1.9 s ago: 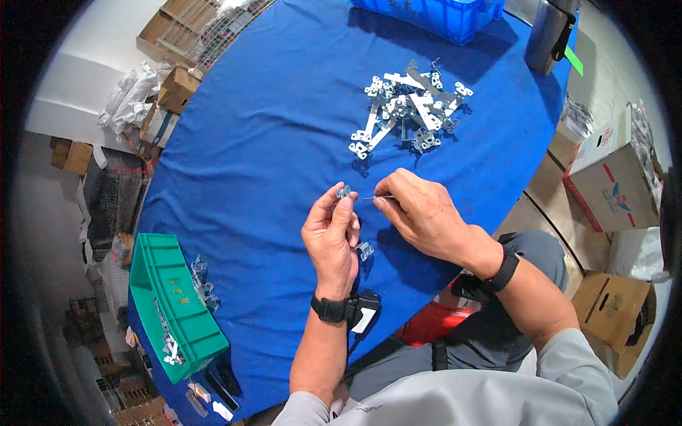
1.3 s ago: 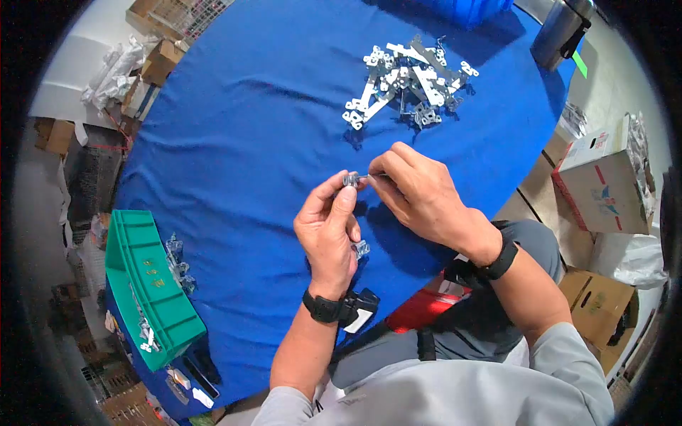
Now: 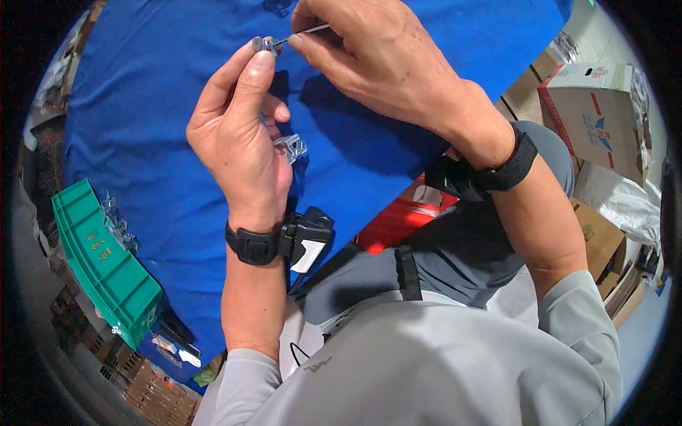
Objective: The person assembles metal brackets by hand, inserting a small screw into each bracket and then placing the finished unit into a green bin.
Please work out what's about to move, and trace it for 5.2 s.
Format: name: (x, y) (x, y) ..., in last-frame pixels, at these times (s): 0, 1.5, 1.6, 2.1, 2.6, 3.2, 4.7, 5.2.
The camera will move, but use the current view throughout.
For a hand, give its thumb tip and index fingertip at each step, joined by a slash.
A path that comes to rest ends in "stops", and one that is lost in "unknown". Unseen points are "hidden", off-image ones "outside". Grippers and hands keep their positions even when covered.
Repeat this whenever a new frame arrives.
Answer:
thin metal rod tool: (307, 31) (304, 35) (304, 36) (285, 41) (303, 37) (295, 39) (287, 42) (298, 40)
right hand: (302, 37)/(324, 23) (303, 40)/(323, 28) (304, 41)/(324, 28) (306, 41)/(326, 27) (305, 41)/(319, 28) (300, 43)/(329, 36) stops

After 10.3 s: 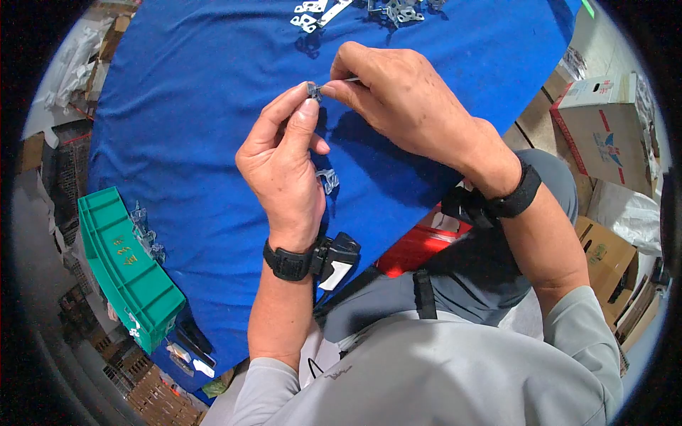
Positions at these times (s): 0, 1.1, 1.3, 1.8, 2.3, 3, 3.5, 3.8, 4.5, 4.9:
right hand: (325, 88)/(356, 84) (327, 82)/(357, 85) (334, 89)/(359, 87) (328, 84)/(352, 84) (343, 91)/(355, 82) (330, 86)/(342, 72) (327, 88)/(342, 74) (327, 91)/(342, 76) stops

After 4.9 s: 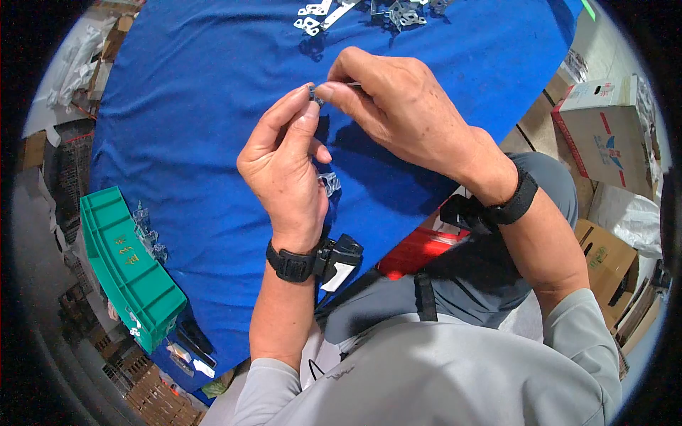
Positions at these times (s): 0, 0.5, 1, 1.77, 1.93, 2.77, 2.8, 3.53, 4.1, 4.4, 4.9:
silver metal bracket: (314, 95) (315, 96) (311, 95) (314, 95) (311, 94) hidden hidden (314, 95) (300, 127) (298, 90) (287, 138)
thin metal rod tool: (346, 84) (345, 85) (347, 83) (349, 82) (348, 82) (348, 84) (347, 83) (347, 75) (336, 68) (354, 50) (325, 127)
right hand: (330, 96)/(349, 83) (324, 94)/(353, 89) (330, 92)/(350, 84) (327, 92)/(354, 92) (326, 89)/(354, 89) (328, 92)/(351, 89) (327, 91)/(351, 89) (336, 87)/(348, 75) (329, 83)/(335, 74) (342, 55)/(348, 55) (321, 138)/(325, 130)

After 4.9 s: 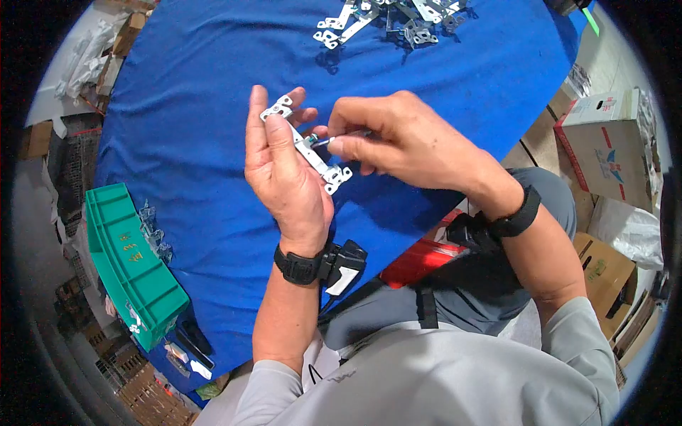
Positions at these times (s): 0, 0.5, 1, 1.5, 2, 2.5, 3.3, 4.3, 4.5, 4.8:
silver metal bracket: (304, 146) (320, 107) (323, 105) stops
thin metal rod tool: (342, 137) (352, 96) (352, 98) (350, 99) (352, 100) stops
left hand: (270, 115)/(260, 87) (317, 111)/(310, 90) (320, 111)/(312, 94) (319, 113)/(317, 100) (318, 112)/(317, 100) (320, 114)/(316, 100) (316, 112)/(314, 99) (325, 114)/(321, 101) stops
right hand: (338, 148)/(341, 141) (355, 103)/(364, 94) (353, 104)/(365, 99) (352, 107)/(366, 101) (350, 110)/(363, 98) (348, 107)/(364, 98) (344, 110)/(364, 99) (344, 109)/(369, 104) stops

